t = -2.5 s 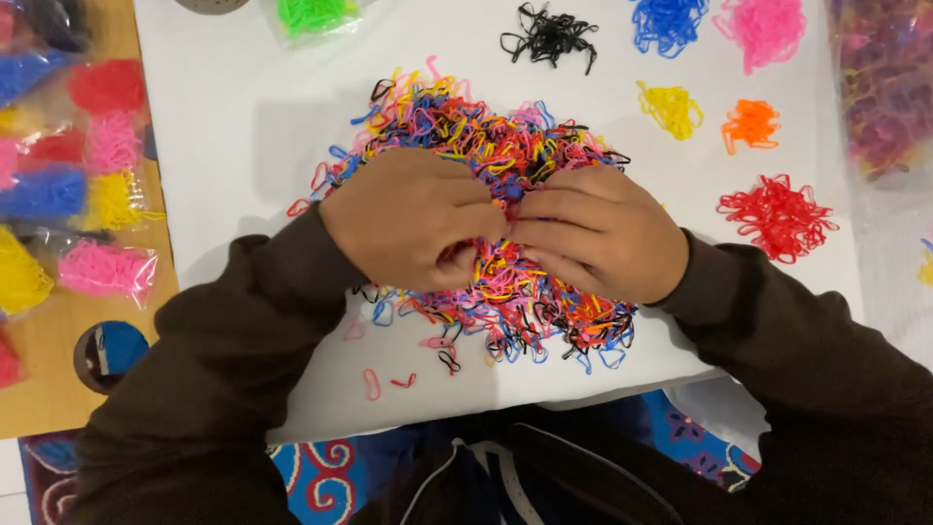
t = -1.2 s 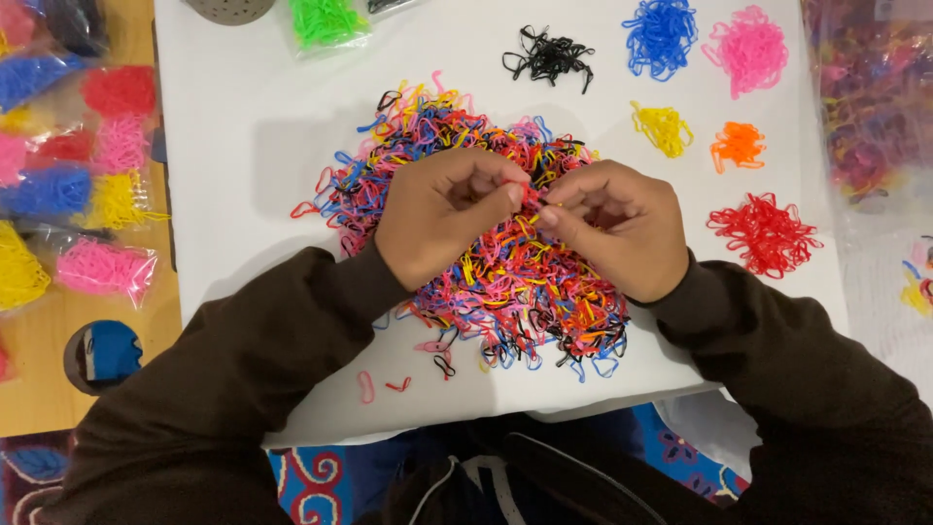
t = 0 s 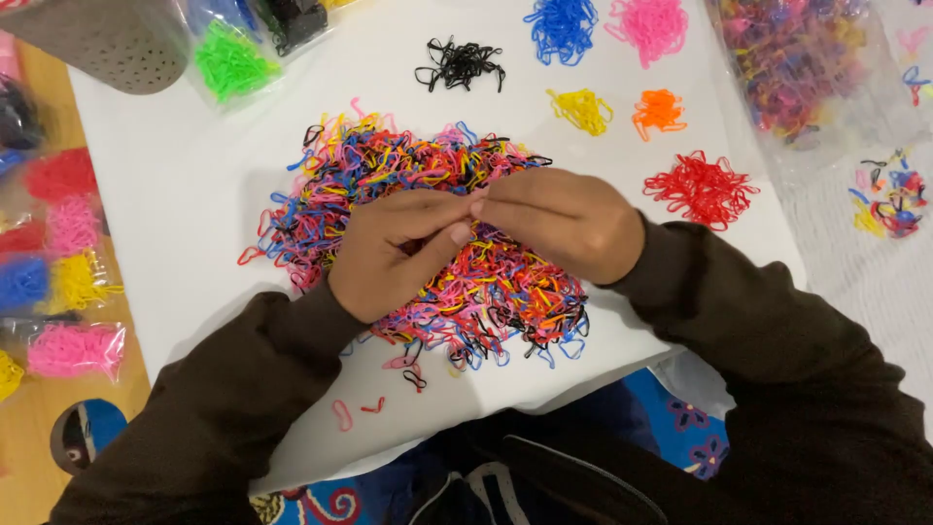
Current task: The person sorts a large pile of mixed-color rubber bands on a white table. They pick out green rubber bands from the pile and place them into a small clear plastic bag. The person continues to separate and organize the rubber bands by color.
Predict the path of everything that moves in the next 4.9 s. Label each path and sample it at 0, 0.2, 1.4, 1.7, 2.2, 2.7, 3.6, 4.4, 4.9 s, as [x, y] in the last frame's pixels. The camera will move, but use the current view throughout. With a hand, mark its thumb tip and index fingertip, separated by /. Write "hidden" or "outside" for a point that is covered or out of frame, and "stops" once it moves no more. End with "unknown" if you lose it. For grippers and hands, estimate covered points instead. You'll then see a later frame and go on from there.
red rubber band: [478, 204] [627, 152] hidden hidden hidden hidden hidden hidden hidden
left hand: [465, 224]/[483, 193] [461, 226]/[475, 187] [384, 162]/[392, 131] [410, 175]/[410, 130] [448, 199]/[440, 159] [429, 180]/[424, 164] [416, 183]/[411, 144] [339, 110]/[346, 95] [257, 193]/[252, 189]
right hand: [490, 217]/[474, 210] [626, 159]/[624, 152] [459, 168]/[447, 142] [460, 157]/[456, 144] [450, 173]/[450, 149] [453, 161]/[449, 142] [678, 110]/[685, 124] [486, 167]/[480, 156] [438, 158]/[430, 148]

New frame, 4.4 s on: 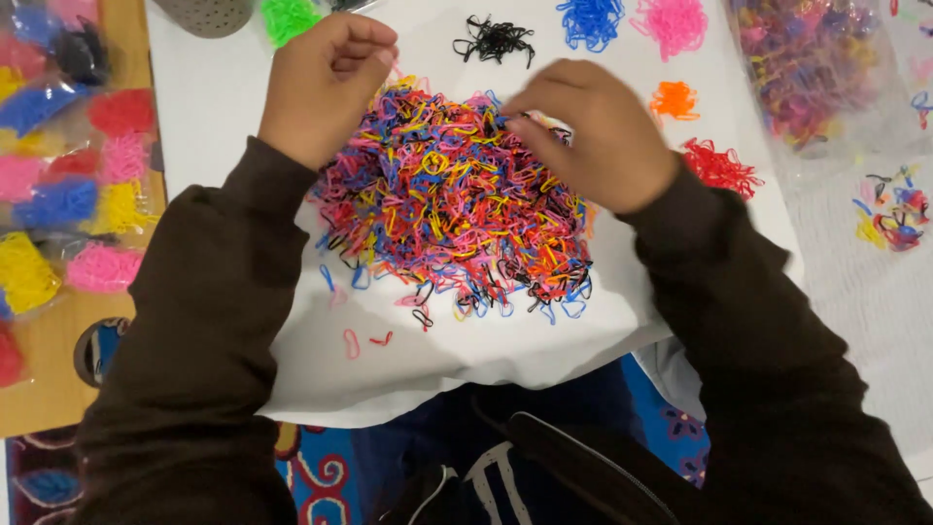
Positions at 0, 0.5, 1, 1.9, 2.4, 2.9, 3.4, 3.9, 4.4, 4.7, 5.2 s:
small bunch of red rubber bands: [284, 186] [284, 186] [284, 186] [281, 138] [387, 68] [419, 119] [436, 110] [449, 85] [483, 92] stops
left hand: [383, 58]/[391, 45] [299, 132]/[294, 129] [302, 158]/[296, 147] [284, 142]/[288, 150] [377, 75]/[385, 71] [417, 136]/[426, 129] [437, 120]/[447, 117] [456, 97]/[456, 89] [483, 112]/[476, 83] [487, 105]/[494, 88] [483, 105]/[490, 82]
right hand: [510, 121]/[505, 110] [467, 109]/[460, 100] [465, 116]/[456, 110] [475, 117]/[464, 115] [494, 95]/[482, 97] [488, 119]/[474, 125] [505, 111]/[480, 114] [485, 108]/[484, 107] [490, 102]/[486, 94] [488, 107]/[482, 100] [480, 110]/[476, 107]

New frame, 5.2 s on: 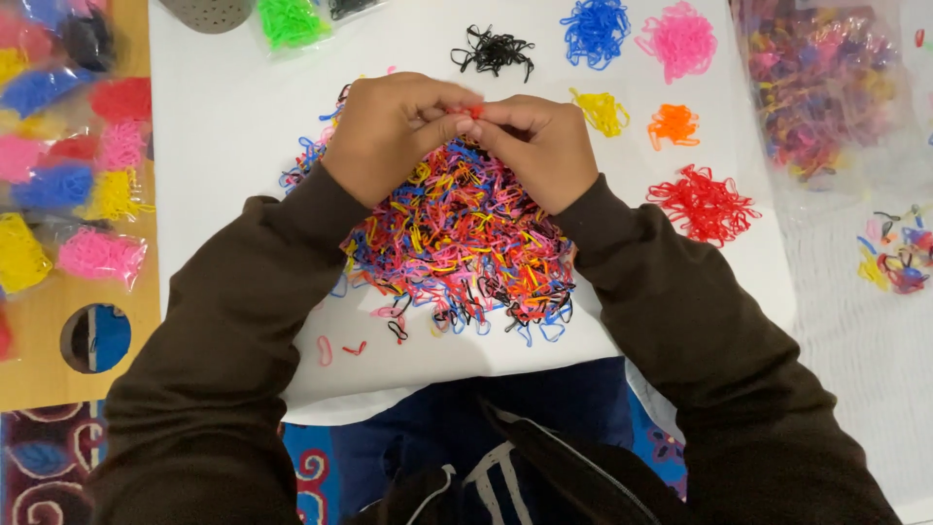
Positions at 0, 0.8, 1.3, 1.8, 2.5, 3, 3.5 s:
small bunch of red rubber bands: [474, 112] [711, 175] [723, 174] hidden hidden hidden hidden
blue rubber band: hidden hidden hidden hidden hidden [383, 133] [417, 142]
left hand: [471, 122]/[479, 98] [690, 161]/[699, 165] [696, 149]/[697, 172] [484, 64]/[515, 29] [399, 193]/[396, 161] [391, 148]/[387, 116] [424, 157]/[427, 129]
right hand: [467, 126]/[465, 123] [520, 100]/[524, 86] [574, 114]/[571, 113] [456, 130]/[445, 116] [429, 200]/[420, 183] [457, 141]/[447, 128] [444, 147]/[445, 144]

